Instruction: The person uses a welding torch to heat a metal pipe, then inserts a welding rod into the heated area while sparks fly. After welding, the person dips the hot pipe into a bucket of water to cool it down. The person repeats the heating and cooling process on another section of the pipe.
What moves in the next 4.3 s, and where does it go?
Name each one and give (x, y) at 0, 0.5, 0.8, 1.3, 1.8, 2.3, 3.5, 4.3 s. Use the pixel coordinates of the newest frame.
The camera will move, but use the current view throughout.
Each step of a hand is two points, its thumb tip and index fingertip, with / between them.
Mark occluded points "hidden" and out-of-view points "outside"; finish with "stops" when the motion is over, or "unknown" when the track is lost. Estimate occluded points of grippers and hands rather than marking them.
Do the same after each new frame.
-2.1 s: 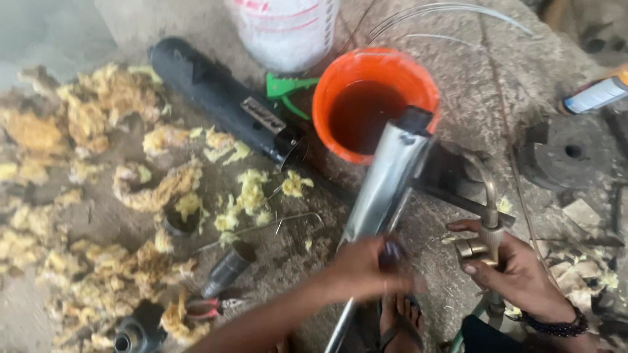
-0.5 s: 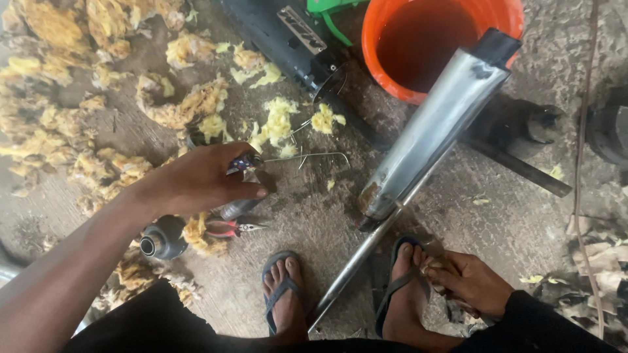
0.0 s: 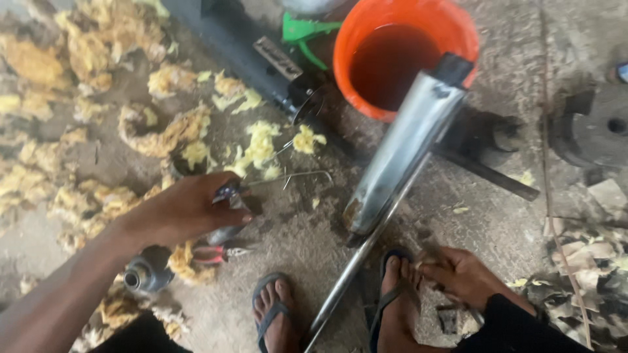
brass gas welding torch: (432, 255) (491, 225) (465, 225) (432, 239) (444, 229) (447, 226) (441, 227) (532, 203)
small purple lighter: (228, 191) (261, 185) (321, 154) (404, 116) (418, 150) (420, 158) (418, 159) (517, 279)
left hand: (245, 222)/(245, 213) (271, 167)/(278, 198) (324, 130)/(337, 160) (393, 90)/(417, 108) (404, 136)/(427, 144) (404, 152)/(427, 157) (401, 154)/(423, 156) (492, 318)/(505, 292)
right hand: (425, 271)/(414, 265) (484, 250)/(457, 241) (445, 262)/(440, 254) (428, 275)/(411, 259) (429, 256)/(420, 237) (431, 254)/(421, 234) (426, 254)/(417, 234) (513, 226)/(504, 207)

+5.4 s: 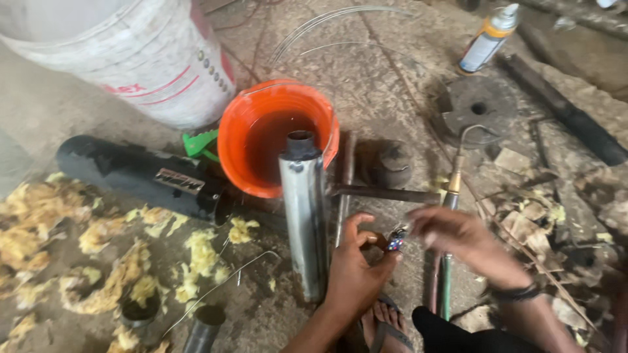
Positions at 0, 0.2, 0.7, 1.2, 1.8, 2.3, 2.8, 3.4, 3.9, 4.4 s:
small purple lighter: (395, 240) (411, 235) (488, 113) (467, 97) stops
silver metal muffler core pipe: (305, 221) (305, 221) (305, 221) (305, 221) (303, 216) (335, 213) outside (205, 213) (88, 182) (45, 203)
left hand: (397, 262)/(377, 227) (411, 257)/(390, 221) (436, 306)/(437, 293) (320, 245)/(303, 245) (329, 245)/(298, 230) (345, 266)/(294, 214) outside/(189, 265) (109, 335)/(129, 269) (147, 307)/(133, 250) (146, 302)/(142, 256)
right hand: (430, 241)/(415, 228) (421, 249)/(415, 245) (495, 114)/(504, 108) (477, 84)/(492, 81) (431, 200)/(423, 185) (319, 284)/(321, 220) outside/(226, 246) (158, 150)/(220, 148) (127, 239)/(161, 103) (118, 261)/(129, 121)

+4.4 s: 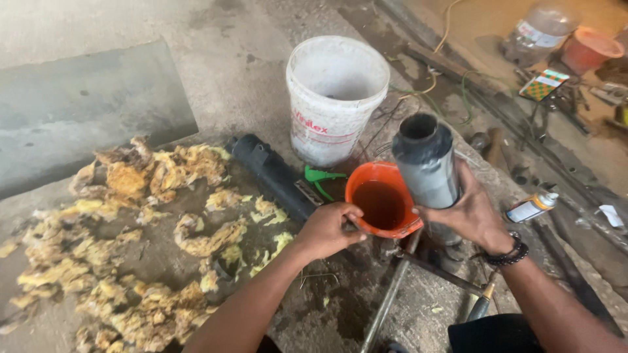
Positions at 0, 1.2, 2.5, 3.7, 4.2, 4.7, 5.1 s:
silver metal muffler core pipe: (432, 181) (346, 146) (343, 161) (332, 164) (334, 163) (343, 164) (370, 176)
left hand: (366, 243)/(362, 221) (373, 154)/(347, 156) (360, 155)/(327, 170) (338, 164)/(322, 169) (347, 165)/(323, 172) (358, 174)/(334, 168) (388, 199)/(369, 186)
right hand: (410, 213)/(439, 167) (401, 178)/(389, 200) (393, 165)/(390, 178) (382, 200)/(382, 205) (380, 193)/(377, 167) (391, 172)/(385, 179) (378, 188)/(381, 199)

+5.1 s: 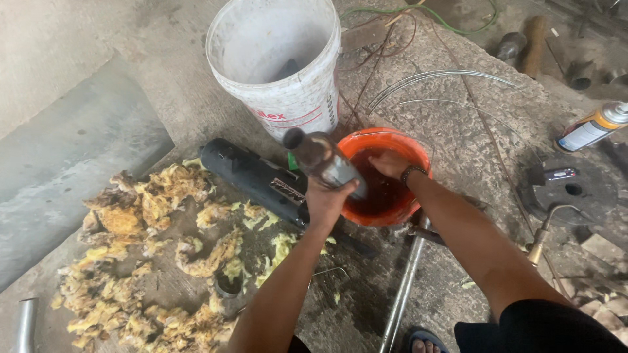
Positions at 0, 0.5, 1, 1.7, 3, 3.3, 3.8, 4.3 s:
silver metal muffler core pipe: (331, 167) (320, 162) (311, 169) (305, 151) (384, 207) (380, 243) (418, 239) (461, 218)
left hand: (361, 189)/(337, 175) (348, 173)/(320, 161) (335, 182)/(307, 167) (339, 159)/(312, 153) (373, 161)/(367, 157) (344, 164)/(335, 167) (375, 170)/(370, 181) (346, 155)/(346, 175)
right hand: (361, 163)/(373, 171) (355, 164)/(363, 164) (370, 165)/(376, 164) (336, 206)/(333, 157) (367, 242)/(375, 205) (354, 283)/(380, 231) (390, 232)/(395, 241) (570, 211)/(491, 220)

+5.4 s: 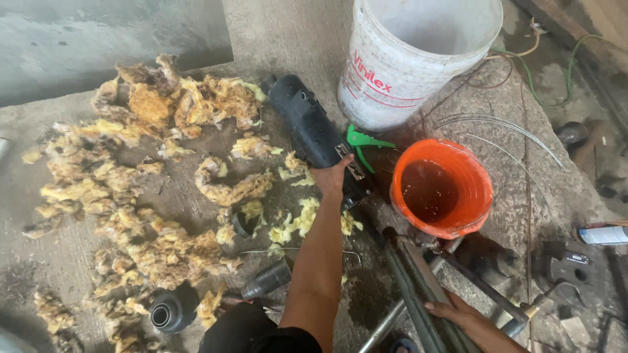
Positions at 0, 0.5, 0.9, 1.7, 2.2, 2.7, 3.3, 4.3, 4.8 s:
silver metal muffler core pipe: (427, 299) (426, 314) (426, 317) (436, 320) (429, 352) outside (360, 237) (313, 176) (323, 185)
black muffler shell with label: (317, 137) (315, 144) (310, 151) (307, 155) (304, 151) (309, 167) (312, 164) (296, 144) (302, 142)
left hand: (351, 159)/(317, 172) (324, 145)/(330, 153) (301, 148)/(324, 155) (279, 154)/(318, 156) (283, 151)/(320, 157) (301, 182)/(325, 187) (307, 169)/(325, 175) (263, 151)/(310, 153) (273, 139)/(313, 143)
right hand: (430, 305)/(438, 291) (425, 310)/(417, 304) (423, 318)/(404, 302) outside/(450, 308) outside/(444, 322) outside/(422, 317) (376, 268)/(393, 221) (367, 226)/(368, 205) (329, 236)/(348, 188)

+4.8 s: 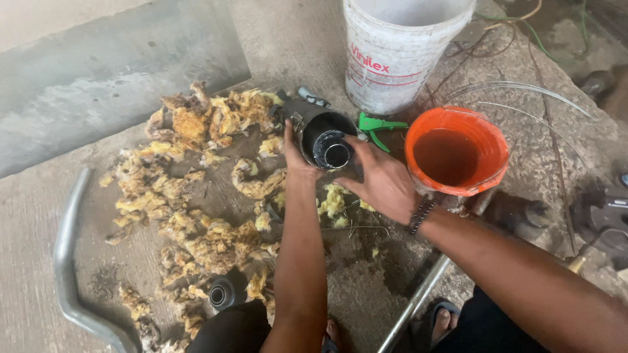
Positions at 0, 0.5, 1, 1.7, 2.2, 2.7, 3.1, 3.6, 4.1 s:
silver metal muffler core pipe: (334, 150) (325, 148) (326, 149) (322, 145) (323, 149) (321, 146) stops
left hand: (289, 122)/(323, 123) (284, 122)/(316, 122) (283, 119)/(315, 121) (285, 119)/(317, 121) (283, 121)/(316, 122) (281, 119)/(318, 120) stops
right hand: (341, 184)/(350, 142) (322, 174)/(334, 142) (319, 174)/(335, 135) (324, 167)/(323, 141) (323, 174)/(334, 142) (323, 167)/(320, 138) (324, 165)/(322, 133) (319, 173)/(324, 142) (318, 164)/(317, 136)

